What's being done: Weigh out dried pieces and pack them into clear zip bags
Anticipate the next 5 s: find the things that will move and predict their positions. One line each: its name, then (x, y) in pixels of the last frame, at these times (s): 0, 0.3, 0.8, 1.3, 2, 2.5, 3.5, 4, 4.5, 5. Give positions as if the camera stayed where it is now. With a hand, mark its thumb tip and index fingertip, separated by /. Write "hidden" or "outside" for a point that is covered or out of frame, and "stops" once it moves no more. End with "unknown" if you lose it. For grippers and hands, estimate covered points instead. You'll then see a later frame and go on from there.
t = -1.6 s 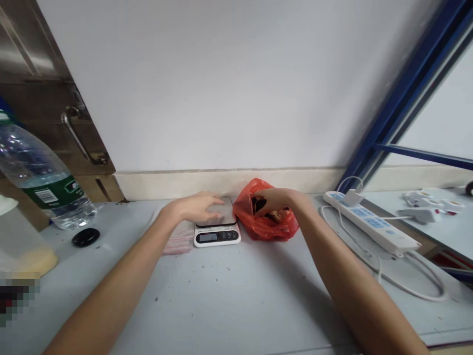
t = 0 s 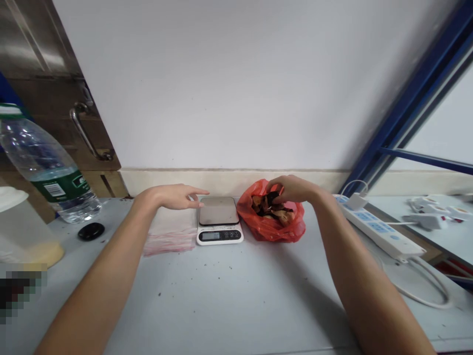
bunch of dark dried pieces: (273, 193) (271, 191) (229, 193) (220, 207) (216, 212) stops
clear zip bag: hidden hidden hidden hidden hidden hidden hidden (188, 195) (206, 192) (182, 202)
left hand: (203, 205)/(207, 194) (203, 206)/(208, 194) (203, 209)/(208, 195) (204, 212)/(211, 203) (187, 224)/(192, 206) (169, 225)/(183, 220) (171, 213)/(184, 207) (188, 198)/(194, 184) (216, 218)/(224, 164) (185, 217)/(186, 198)
right hand: (276, 201)/(265, 195) (273, 195)/(264, 187) (230, 196)/(227, 189) (223, 204)/(221, 206) (235, 193)/(232, 197) (226, 221)/(233, 220) (273, 198)/(289, 198) (212, 202)/(199, 198) (209, 192)/(211, 188) (229, 210)/(229, 211)

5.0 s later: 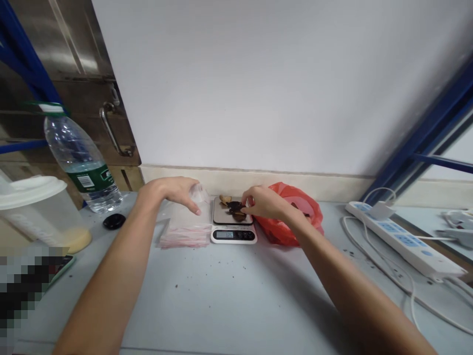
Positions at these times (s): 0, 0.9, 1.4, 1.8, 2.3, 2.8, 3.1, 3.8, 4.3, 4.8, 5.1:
flat brown dried slice: hidden (236, 204) (236, 211) (236, 205) (244, 192) (244, 191) (240, 199) (239, 206) stops
small tan dried piece: (225, 200) (225, 200) (225, 200) (225, 200) (225, 200) (225, 200) (225, 200) (225, 200) (225, 182) (245, 176) (249, 176)
right hand: (244, 210)/(244, 210) (244, 207)/(243, 213) (242, 207)/(242, 211) (242, 200)/(246, 204) (250, 188)/(253, 192) (250, 189)/(253, 193) (244, 198)/(244, 201) (229, 194)/(226, 192) (228, 191)/(223, 187) (249, 184)/(241, 178) (249, 183)/(246, 176)

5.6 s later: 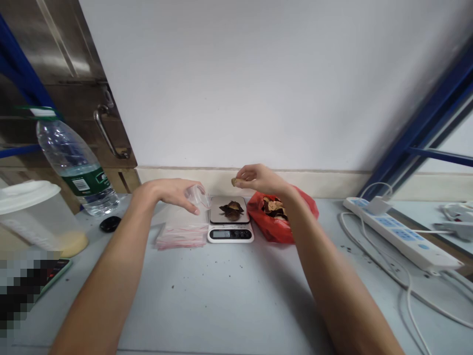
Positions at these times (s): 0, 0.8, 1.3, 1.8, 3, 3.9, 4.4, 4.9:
clear zip bag: (196, 199) (197, 199) (198, 198) (197, 198) (204, 193) (198, 193) (197, 195) (196, 198)
small tan dried piece: (234, 182) (222, 205) (224, 205) (224, 205) hidden hidden hidden hidden
left hand: (200, 214)/(203, 197) (199, 213)/(204, 198) (201, 210)/(205, 194) (200, 208)/(204, 196) (206, 200)/(210, 196) (200, 199)/(207, 192) (198, 202)/(202, 195) (198, 206)/(199, 194)
right hand: (233, 185)/(235, 184) (220, 204)/(220, 202) (227, 193)/(226, 194) (234, 190)/(230, 192) (274, 206)/(274, 206) (233, 187)/(233, 191) (235, 192)/(230, 190) (235, 207)/(230, 191)

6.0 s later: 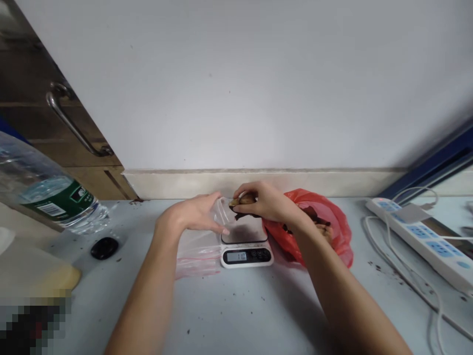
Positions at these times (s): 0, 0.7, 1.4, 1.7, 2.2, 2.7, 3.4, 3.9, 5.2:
bunch of dark dried pieces: (242, 203) (202, 225) (219, 224) (242, 227) (246, 230) (240, 233) hidden hidden hidden
clear zip bag: (222, 213) (213, 207) (231, 212) (250, 214) (257, 223) (252, 222) (334, 224) (355, 242) hidden
left hand: (227, 234)/(223, 208) (233, 203)/(227, 177) (237, 182)/(239, 195) (238, 182)/(235, 187) (255, 194)/(260, 202) (240, 190)/(234, 201) (335, 209)/(327, 203) (307, 232)/(306, 229) (223, 218)/(223, 204)
right hand: (233, 208)/(233, 204) (240, 199)/(239, 203) (250, 204)/(265, 202) (257, 194)/(272, 193) (254, 198)/(260, 203) (268, 198)/(275, 204) (309, 217)/(301, 224) (342, 252)/(328, 216) (252, 212)/(245, 201)

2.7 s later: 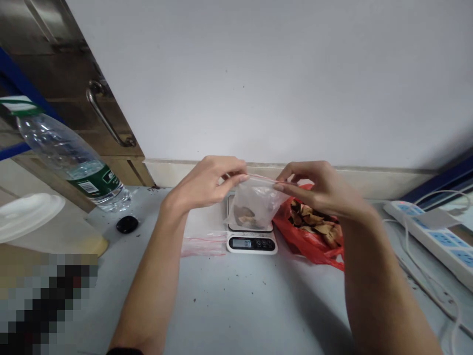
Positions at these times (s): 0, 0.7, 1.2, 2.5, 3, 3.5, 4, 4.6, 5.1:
clear zip bag: (255, 201) (356, 210) (372, 241) hidden hidden (377, 245) stops
bunch of tan dried pieces: hidden hidden hidden (267, 201) (252, 208) stops
clear zip bag: hidden hidden hidden hidden hidden hidden (223, 185) (220, 190) (222, 197)
left hand: (247, 176)/(241, 186) (335, 194)/(329, 190) (310, 221)/(311, 220) (231, 204)/(231, 193) (209, 234)/(216, 215) (205, 221)/(213, 221) (226, 182)/(219, 173) (220, 184)/(216, 180) (221, 193)/(218, 188)
right hand: (273, 185)/(280, 193) (314, 207)/(305, 213) (350, 249)/(339, 214) (258, 201)/(253, 191) (251, 203)/(244, 192) (255, 191)/(250, 185) (235, 187)/(241, 198) (268, 213)/(267, 204) (317, 208)/(317, 199)

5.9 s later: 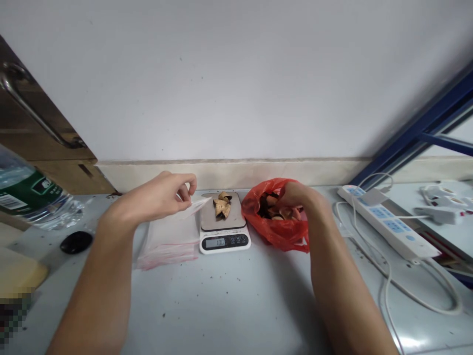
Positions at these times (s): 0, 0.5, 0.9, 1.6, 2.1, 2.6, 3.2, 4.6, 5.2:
bunch of tan dried pieces: (222, 206) (222, 206) (222, 206) (222, 206) (222, 206) (224, 201) (208, 178) (194, 214) (195, 215)
clear zip bag: (190, 208) (190, 208) (198, 200) (207, 188) (192, 196) (193, 199) (203, 192) (209, 191) (210, 196)
left hand: (188, 206)/(188, 199) (188, 206)/(188, 200) (200, 193)/(191, 190) (214, 213)/(217, 163) (194, 213)/(200, 184) (194, 217)/(198, 191) (220, 207)/(207, 187) (201, 175)/(194, 164) (203, 168)/(199, 176)
right hand: (278, 210)/(284, 209) (279, 205)/(281, 205) (229, 197)/(218, 192) (204, 190)/(216, 188) (217, 205)/(214, 190) (227, 210)/(219, 204) (203, 184)/(206, 170) (219, 163)/(239, 170) (209, 184)/(232, 179)

